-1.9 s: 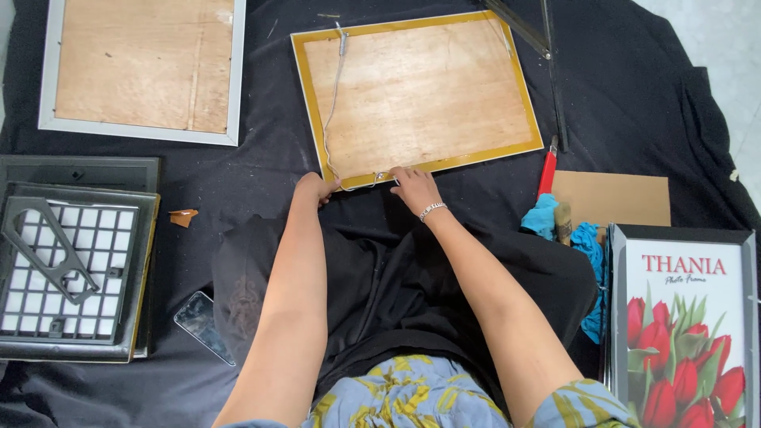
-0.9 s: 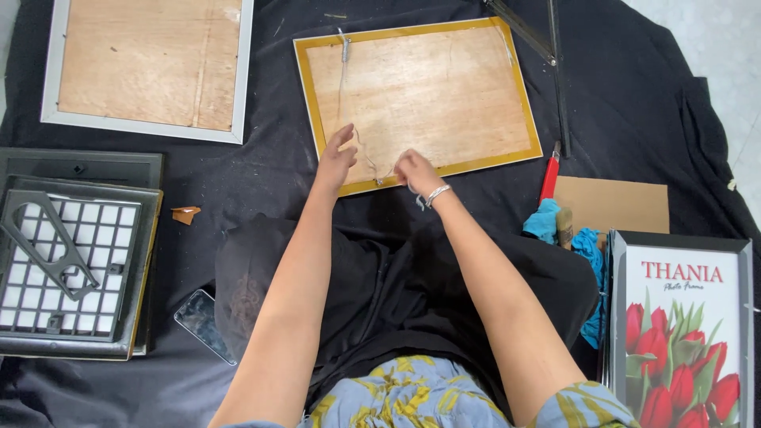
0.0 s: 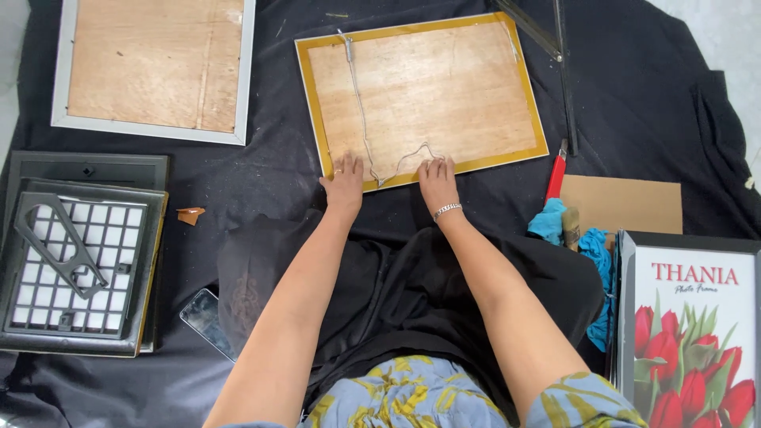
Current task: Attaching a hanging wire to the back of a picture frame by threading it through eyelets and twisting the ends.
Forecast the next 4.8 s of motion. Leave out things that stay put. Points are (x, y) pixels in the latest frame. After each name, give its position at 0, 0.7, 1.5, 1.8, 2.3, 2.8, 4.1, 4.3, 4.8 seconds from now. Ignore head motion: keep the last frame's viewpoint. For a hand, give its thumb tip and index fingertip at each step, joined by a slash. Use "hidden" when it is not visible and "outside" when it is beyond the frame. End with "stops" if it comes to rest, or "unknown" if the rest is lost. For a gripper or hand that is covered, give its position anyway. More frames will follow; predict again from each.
gold-edged picture frame with plywood back: (421, 102) (425, 117) (417, 123) stops
gray hanging wire: (367, 149) (367, 149) (356, 152) (352, 150) (328, 138) (325, 136) (346, 147) stops
left hand: (349, 184)/(359, 159) (350, 184)/(357, 174) (357, 172)/(361, 173) (355, 166)/(359, 157) (332, 152)/(322, 126) (331, 146)/(321, 124) (363, 174)/(353, 183) (363, 177)/(363, 174) (367, 175)/(354, 156)
right hand: (430, 172)/(425, 159) (419, 181)/(419, 183) (384, 197)/(373, 187) (386, 199)/(389, 197) (381, 193)/(382, 191) (358, 176)/(366, 177) (362, 169)/(361, 168) (364, 167)/(362, 169) (369, 165)/(368, 165)

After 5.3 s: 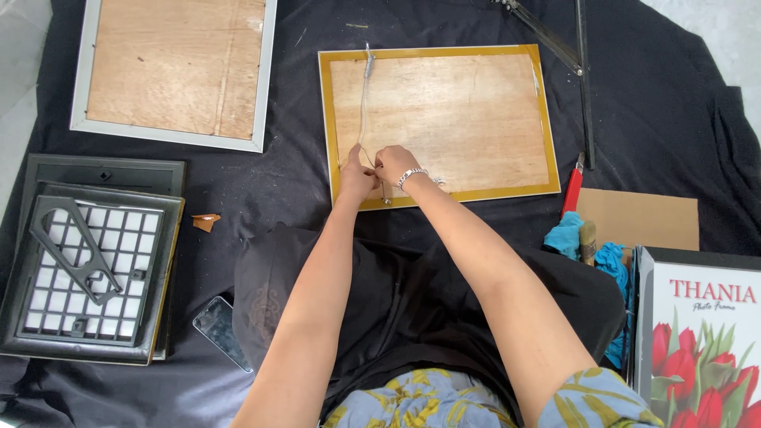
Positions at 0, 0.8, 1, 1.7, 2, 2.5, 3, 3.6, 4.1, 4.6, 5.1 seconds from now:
left hand: (379, 177)/(358, 146) (380, 177)/(378, 172) (379, 177)/(375, 174) (371, 182)/(373, 176) (369, 182)/(370, 179) (368, 182)/(368, 183) (368, 178)/(366, 180) stops
right hand: (378, 170)/(379, 170) (382, 164)/(379, 165) (390, 152)/(394, 152) (376, 173)/(375, 171) (382, 179)/(379, 177) (375, 187)/(374, 183) (379, 189)/(373, 187) (373, 191)/(376, 188) (387, 178)/(387, 182) (396, 174)/(390, 164) (373, 180)/(376, 179)

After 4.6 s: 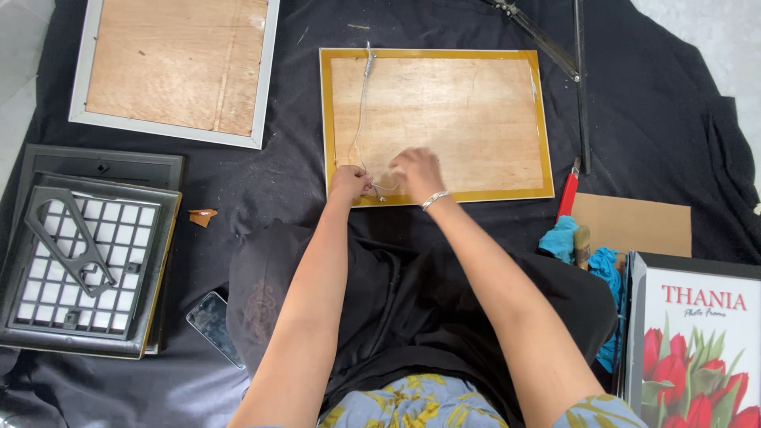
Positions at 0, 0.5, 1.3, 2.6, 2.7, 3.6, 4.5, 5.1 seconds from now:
right hand: (396, 176)/(390, 166) (373, 182)/(376, 180) (373, 178)/(376, 177) (362, 197)/(370, 191) (366, 191)/(372, 188) (371, 188)/(376, 185) (377, 177)/(377, 167) (374, 181)/(375, 178)

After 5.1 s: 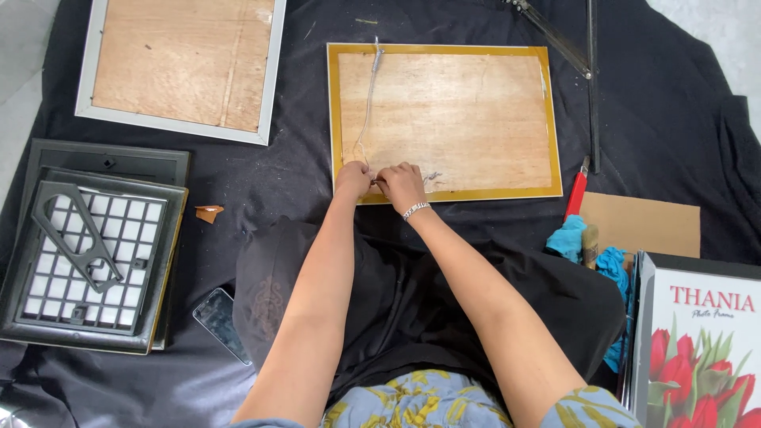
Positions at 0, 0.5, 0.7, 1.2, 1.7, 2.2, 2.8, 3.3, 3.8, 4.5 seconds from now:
right hand: (379, 181)/(380, 178) (380, 179)/(386, 173) (380, 182)/(382, 182) (379, 183)/(378, 183) (379, 191)/(380, 185) (384, 186)/(389, 196) (377, 186)/(380, 178) (374, 179)/(378, 177) (378, 184)/(382, 181) (380, 178)/(382, 171)

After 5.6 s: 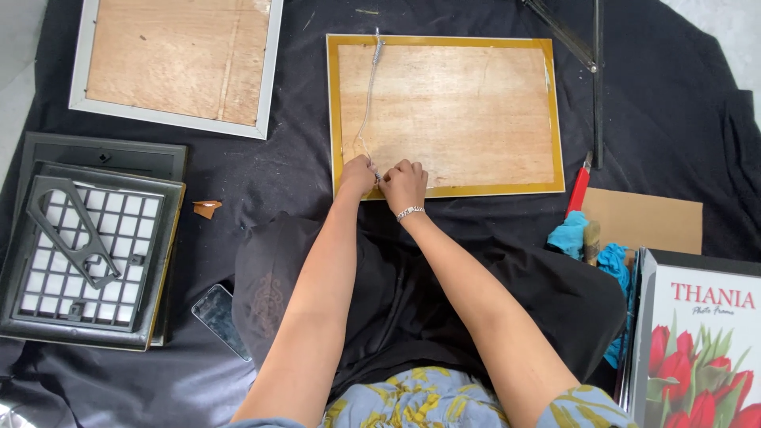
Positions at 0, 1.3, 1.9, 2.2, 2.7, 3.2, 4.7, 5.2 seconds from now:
right hand: (382, 180)/(387, 181) (382, 175)/(386, 172) (381, 175)/(383, 176) (374, 189)/(382, 181) (383, 181)/(389, 180) (394, 167)/(402, 175) (382, 175)/(381, 176) (378, 189)/(384, 183)

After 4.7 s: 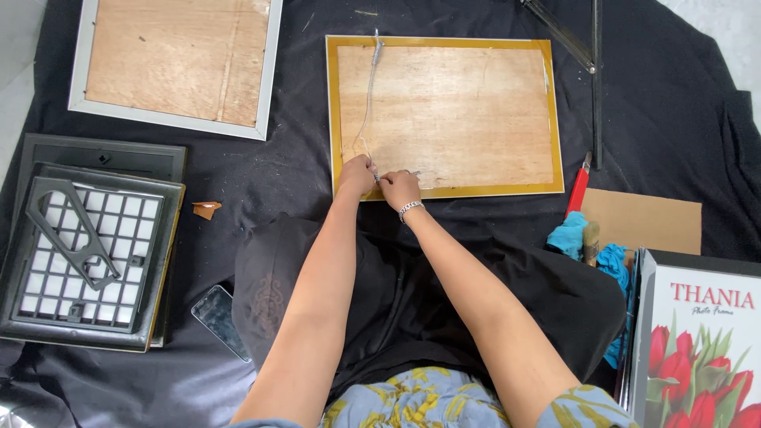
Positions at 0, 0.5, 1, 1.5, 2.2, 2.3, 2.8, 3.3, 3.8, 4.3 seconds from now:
right hand: (381, 178)/(380, 180) (377, 193)/(383, 186) (383, 185)/(388, 185) (397, 175)/(403, 181) (381, 180)/(386, 178) (381, 179)/(389, 173) (383, 185)/(382, 182) (378, 189)/(383, 184) (393, 178)/(394, 183) (377, 187)/(380, 175)

